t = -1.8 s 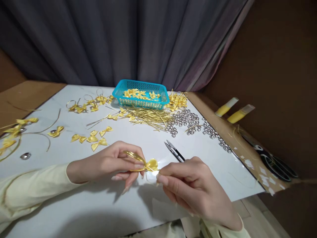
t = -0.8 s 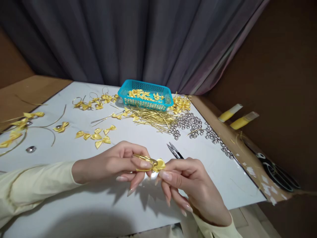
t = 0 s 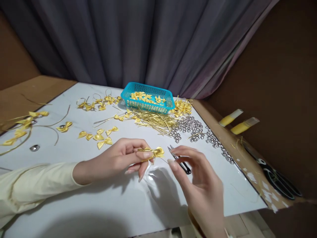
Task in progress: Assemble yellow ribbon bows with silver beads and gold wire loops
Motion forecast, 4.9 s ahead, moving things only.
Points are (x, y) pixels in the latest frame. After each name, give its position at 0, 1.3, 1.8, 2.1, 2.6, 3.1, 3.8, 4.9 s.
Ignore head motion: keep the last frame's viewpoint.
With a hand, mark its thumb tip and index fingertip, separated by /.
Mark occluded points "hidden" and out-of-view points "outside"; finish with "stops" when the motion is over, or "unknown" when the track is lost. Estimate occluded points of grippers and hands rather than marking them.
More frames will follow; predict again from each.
yellow ribbon bow with gold wire loops and silver bead: (155, 153) (154, 160) (155, 157) (154, 160) (155, 157) (154, 156) (155, 160) (151, 173)
sewing needle with yellow thread: (165, 161) hidden hidden hidden hidden hidden (158, 165) hidden
left hand: (155, 154)/(149, 165) (144, 165)/(153, 171) (146, 162)/(151, 170) (145, 166)/(152, 170) (146, 160)/(151, 167) (149, 158)/(148, 167) (151, 162)/(148, 171) (145, 174)/(142, 183)
right hand: (173, 164)/(175, 161) (153, 184)/(147, 193) (157, 180)/(154, 193) (153, 183)/(145, 187) (163, 179)/(154, 181) (177, 162)/(172, 162) (162, 172)/(160, 187) (158, 168)/(162, 181)

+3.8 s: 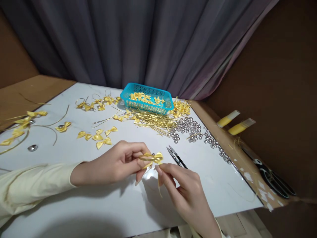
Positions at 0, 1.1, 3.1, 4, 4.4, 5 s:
yellow ribbon bow with gold wire loops and silver bead: (154, 159) (150, 172) (152, 161) (151, 163) (151, 161) (152, 160)
sewing needle with yellow thread: (157, 165) hidden hidden hidden (239, 166) (162, 170)
left hand: (150, 161)/(147, 170) (144, 174)/(141, 182) (145, 164)/(142, 173) (147, 163)/(143, 172) (149, 162)/(143, 171) (153, 159)/(145, 172)

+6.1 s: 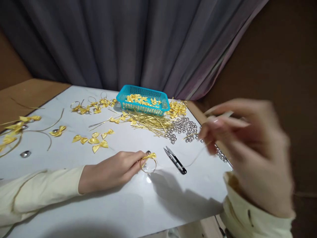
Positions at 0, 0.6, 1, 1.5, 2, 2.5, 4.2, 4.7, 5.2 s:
yellow ribbon bow with gold wire loops and silver bead: (149, 157) (151, 157) (154, 148) (154, 145) (154, 146) (154, 153) stops
sewing needle with yellow thread: (214, 120) hidden hidden hidden hidden hidden hidden (165, 162) (158, 165)
left hand: (144, 162)/(143, 169) (145, 163)/(148, 168) (155, 162)/(144, 165) (150, 150)/(147, 155) (148, 145)/(144, 161) (148, 147)/(146, 160) (155, 153)/(150, 163) (156, 152)/(147, 166) (155, 151)/(146, 165)
right hand: (212, 122)/(208, 114) (155, 161)/(152, 165) (157, 151)/(157, 157) (156, 148)/(157, 153) (157, 149)/(157, 154) (158, 155)/(157, 159) unknown

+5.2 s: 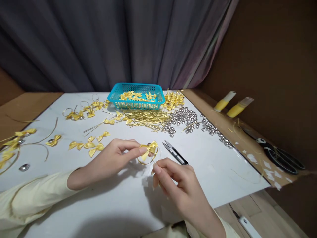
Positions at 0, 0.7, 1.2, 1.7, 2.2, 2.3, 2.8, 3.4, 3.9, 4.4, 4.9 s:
sewing needle with yellow thread: (153, 163) (153, 161) (152, 160) (149, 158) (149, 156) (149, 157) (150, 156) (153, 156) (154, 156) stops
left hand: (148, 149)/(140, 164) (147, 148)/(140, 164) (147, 148)/(141, 163) (144, 145)/(148, 154) (143, 146)/(138, 162) (143, 147)/(135, 164) (144, 151)/(138, 166) (148, 148)/(144, 161) (147, 150)/(144, 162) (146, 150)/(142, 162) (147, 153)/(143, 165)
right hand: (156, 168)/(155, 185) (156, 166)/(153, 183) (156, 166)/(151, 180) (153, 169)/(146, 175) (158, 169)/(146, 168) (159, 169)/(147, 166) (161, 162)/(152, 165) (162, 163)/(153, 168) (159, 164)/(154, 173) (160, 165)/(155, 172) (165, 166)/(155, 173)

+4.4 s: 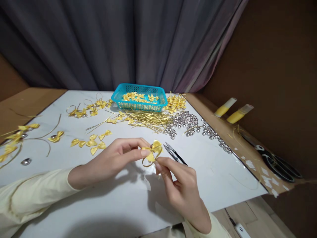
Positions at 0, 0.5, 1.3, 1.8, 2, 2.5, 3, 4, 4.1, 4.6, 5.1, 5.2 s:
yellow ribbon bow with gold wire loops and silver bead: (152, 151) (153, 154) (153, 157) (152, 154) (152, 154) (150, 152) (151, 161) (148, 177) (148, 177) (150, 178) (148, 170) (147, 167)
sewing needle with yellow thread: (156, 158) (156, 159) (156, 161) (154, 159) (154, 158) (151, 162) (153, 171) hidden hidden hidden (164, 132) (175, 124)
left hand: (150, 150)/(145, 162) (150, 153)/(146, 165) (153, 158)/(153, 167) (150, 154)/(148, 164) (148, 156)/(147, 164) (151, 150)/(146, 160) (150, 162)/(147, 170) (146, 179)/(144, 182) (145, 177)/(143, 181) (149, 174)/(144, 180) (148, 169)/(144, 175) (148, 167)/(144, 171)
right hand: (162, 166)/(157, 173) (167, 167)/(156, 174) (163, 166)/(155, 173) (157, 166)/(150, 175) (157, 164)/(152, 173) (154, 166)/(151, 178) (155, 168)/(159, 175) (145, 173)/(167, 172) (146, 168)/(166, 169) (143, 167)/(158, 174) (164, 130)/(177, 144) (175, 123)/(188, 138)

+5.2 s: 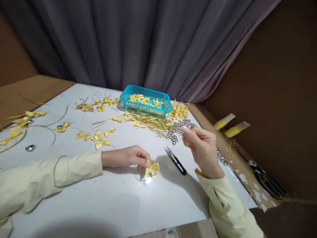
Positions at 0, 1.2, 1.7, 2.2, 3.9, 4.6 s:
yellow ribbon bow with gold wire loops and silver bead: (151, 168) (150, 169) (150, 170) (151, 167) (155, 162) (159, 162)
sewing needle with yellow thread: (183, 130) (297, 99) (296, 103) (295, 106) (215, 204) (156, 169)
left hand: (152, 167)/(147, 171) (150, 170)/(146, 172) (150, 170)/(146, 173) (151, 167)/(145, 170) (156, 161)/(149, 168) (157, 166)/(156, 173)
right hand: (184, 129)/(193, 145) (296, 93)/(306, 122) unknown

